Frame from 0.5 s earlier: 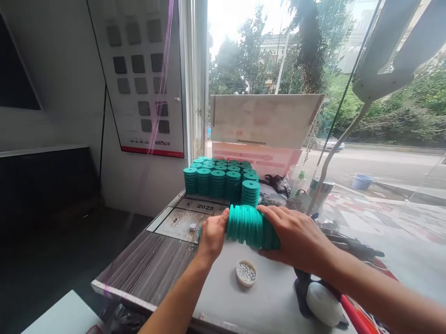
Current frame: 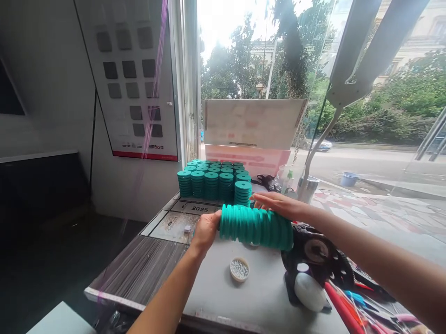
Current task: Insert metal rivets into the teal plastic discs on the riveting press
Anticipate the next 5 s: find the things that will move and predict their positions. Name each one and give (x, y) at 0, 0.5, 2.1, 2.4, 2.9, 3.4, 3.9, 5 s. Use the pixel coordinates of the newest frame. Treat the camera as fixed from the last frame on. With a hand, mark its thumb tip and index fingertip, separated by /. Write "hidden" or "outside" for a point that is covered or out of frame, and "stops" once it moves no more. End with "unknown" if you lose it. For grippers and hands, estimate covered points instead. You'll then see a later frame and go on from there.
left hand: (223, 209)/(219, 228) (219, 209)/(218, 228) (224, 211)/(217, 228) (222, 211)/(221, 230) (223, 210)/(223, 229) (221, 209)/(221, 228) (218, 217)/(217, 233) (218, 254)/(220, 267)
right hand: (256, 197)/(250, 205) (251, 241)/(246, 210) (252, 239)/(247, 210) (255, 236)/(252, 228) (255, 242)/(248, 214) (252, 240)/(248, 211) (256, 241)/(249, 208) (245, 264)/(238, 268)

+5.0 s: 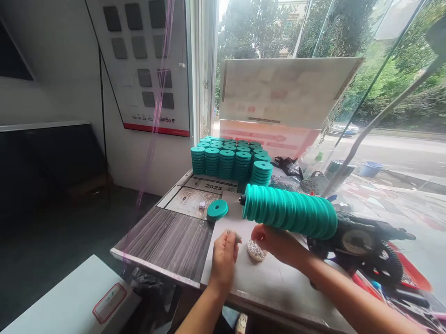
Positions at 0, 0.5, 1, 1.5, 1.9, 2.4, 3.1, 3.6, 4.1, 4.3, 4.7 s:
handful of small metal rivets: (256, 246) (247, 258) (236, 273) (239, 272) (240, 252) (240, 252) (239, 258) (240, 251) (240, 252) (239, 252) (241, 259)
left hand: (237, 230)/(237, 243) (234, 241)/(241, 234) (234, 242)/(245, 231) (238, 239)/(250, 232) (236, 222)/(245, 217) (237, 221)/(245, 217) (237, 225)/(249, 219) (237, 221)/(245, 216) (237, 222)/(245, 218) (238, 221)/(245, 218) (238, 223)/(249, 215)
right hand: (263, 242)/(254, 245) (240, 265)/(230, 269) (247, 274)/(246, 285) unknown

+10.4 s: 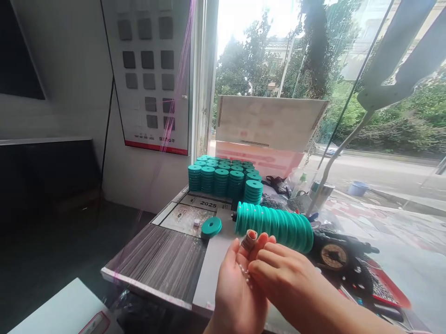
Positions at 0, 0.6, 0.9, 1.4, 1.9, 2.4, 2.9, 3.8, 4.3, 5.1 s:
handful of small metal rivets: (245, 275) (244, 266) (244, 267) (244, 267) (245, 266) (245, 266) (246, 266) (251, 275) (257, 271) (256, 270)
left hand: (242, 240)/(252, 236) (243, 236)/(250, 232) (243, 236)/(250, 233) (243, 236)/(250, 232) (243, 236)/(250, 233) (244, 236)/(251, 233) (244, 237)/(252, 233) (245, 240)/(260, 234) (251, 238)/(263, 234) (252, 237)/(263, 233)
right hand: (259, 267)/(263, 289) (269, 210)/(284, 216) (270, 209)/(283, 215) (266, 210)/(271, 217) (261, 209)/(269, 214) (262, 207)/(269, 213) (261, 207)/(268, 213) (268, 267)/(266, 287) (278, 227)/(280, 239) (277, 211)/(280, 220)

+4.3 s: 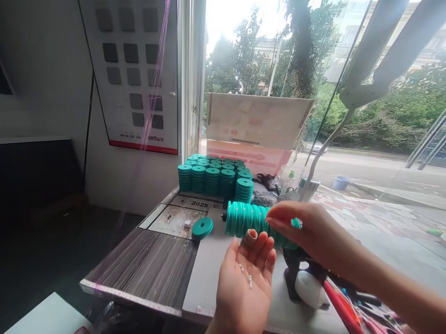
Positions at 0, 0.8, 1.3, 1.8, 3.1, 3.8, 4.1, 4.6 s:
left hand: (240, 240)/(252, 236) (242, 239)/(252, 235) (242, 243)/(256, 239) (246, 239)/(256, 235) stops
right hand: (266, 228)/(269, 240) (265, 211)/(269, 220) (259, 282)/(261, 300) (279, 213)/(279, 219) (264, 275)/(265, 302) (288, 214)/(287, 221) (289, 215)/(288, 222) (284, 219)/(285, 225)

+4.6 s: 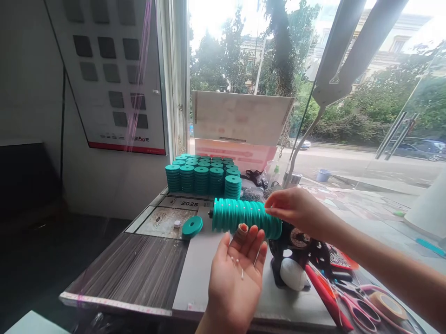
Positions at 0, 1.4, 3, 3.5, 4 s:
thin purple threads: (132, 130) (132, 130) (132, 130) (132, 130) (118, 179)
left hand: (234, 234)/(244, 229) (236, 235)/(245, 230) (203, 259)/(207, 253) (87, 296)/(84, 276) outside/(97, 321)
right hand: (267, 213)/(268, 218) (276, 208)/(277, 216) unknown

